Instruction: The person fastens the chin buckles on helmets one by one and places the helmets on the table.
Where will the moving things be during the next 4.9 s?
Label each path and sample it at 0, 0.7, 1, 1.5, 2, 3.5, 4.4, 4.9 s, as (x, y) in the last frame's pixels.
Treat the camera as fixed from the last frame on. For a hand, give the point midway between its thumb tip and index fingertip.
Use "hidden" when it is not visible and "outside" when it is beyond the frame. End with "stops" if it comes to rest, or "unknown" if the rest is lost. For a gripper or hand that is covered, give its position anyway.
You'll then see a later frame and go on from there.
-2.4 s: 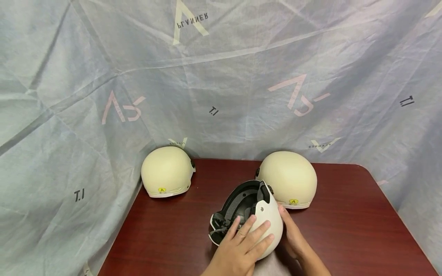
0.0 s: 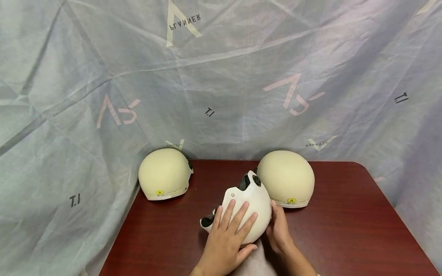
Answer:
white helmet: (242, 210) (240, 204) (235, 205) (231, 206) (228, 207) (235, 229) stops
left hand: (259, 231) (249, 221) (244, 218) (230, 210) (222, 207) (221, 228) (203, 211) (201, 207)
right hand: (270, 199) (271, 193) (267, 193) (260, 199) (248, 211) (245, 214) (258, 210) (254, 215)

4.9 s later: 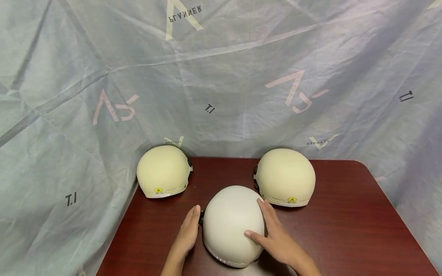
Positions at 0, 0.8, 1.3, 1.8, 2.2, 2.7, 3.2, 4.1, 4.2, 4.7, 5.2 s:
white helmet: (235, 226) (235, 226) (236, 225) (236, 223) (232, 218) (231, 214) (229, 205) (226, 194) (227, 192) (227, 182) (229, 176)
left hand: (200, 205) (208, 208) (208, 204) (237, 227) (236, 224) (232, 223) (230, 214) (226, 200) (227, 198) (226, 187) (229, 180)

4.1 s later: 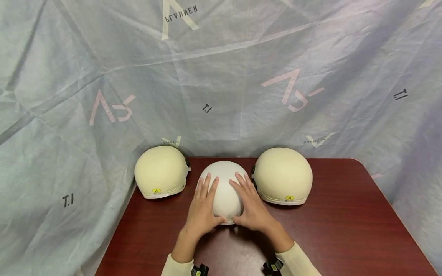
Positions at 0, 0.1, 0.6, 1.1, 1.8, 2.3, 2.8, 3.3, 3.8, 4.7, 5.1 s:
white helmet: (224, 192) (225, 191) (225, 181) (227, 176) (234, 175) stops
cream helmet with yellow sticker: (161, 172) (161, 172) (161, 172) (161, 172) (161, 172) (161, 172) (161, 172) (161, 172) (163, 172) (165, 174) (166, 180)
cream helmet with yellow sticker: (282, 176) (282, 176) (282, 176) (286, 176) (293, 177) stops
left hand: (225, 199) (225, 197) (224, 186) (227, 179) (235, 179) (237, 178) (229, 185) (191, 172) (163, 150) (163, 154) (164, 160)
right hand: (234, 200) (234, 197) (232, 185) (236, 179) (243, 179) (245, 177) (245, 177) (246, 193) (246, 211) (244, 220) (242, 222)

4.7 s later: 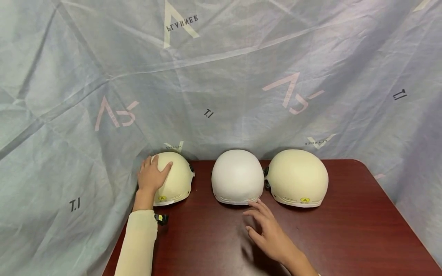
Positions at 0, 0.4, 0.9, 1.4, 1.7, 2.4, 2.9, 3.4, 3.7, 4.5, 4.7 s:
cream helmet with yellow sticker: (168, 179) (170, 184) (174, 193) (178, 204) (182, 211) (187, 220) (189, 224) (194, 232) (198, 237) (210, 239) (209, 239)
left hand: (166, 159) (167, 164) (171, 173) (177, 183) (181, 190) (186, 199) (175, 199) (179, 207) (186, 211) (192, 213) (190, 213)
right hand: (247, 223) (246, 225) (246, 228) (243, 230) (233, 226) (200, 233) (205, 234) (208, 230) (212, 228) (227, 232) (225, 231)

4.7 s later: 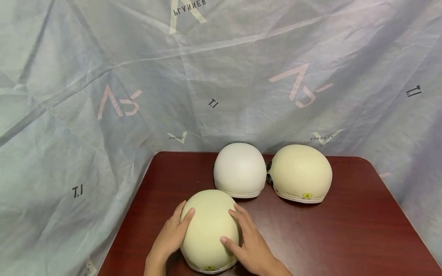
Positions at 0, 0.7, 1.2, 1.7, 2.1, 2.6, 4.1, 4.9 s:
cream helmet with yellow sticker: (210, 231) (203, 223) (208, 220) (210, 220) (210, 219) (210, 217) stops
left hand: (192, 204) (191, 194) (195, 195) (198, 195) (201, 198) (215, 206) (225, 208) (234, 233)
right hand: (226, 224) (229, 221) (237, 212) (238, 212) (235, 212) (226, 223) (230, 231) (240, 227)

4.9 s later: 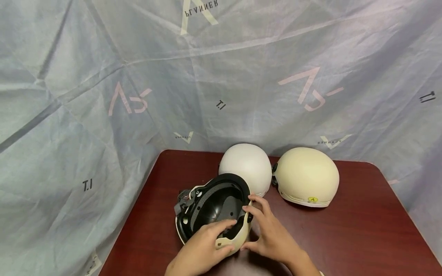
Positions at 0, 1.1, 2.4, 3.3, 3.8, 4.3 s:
cream helmet with yellow sticker: (215, 215) (224, 218) (224, 219) stops
left hand: (239, 234) (263, 243) (270, 259) (229, 221) (182, 202) (188, 206)
right hand: (244, 228) (262, 214) (259, 217) (260, 213) (257, 216) (258, 217)

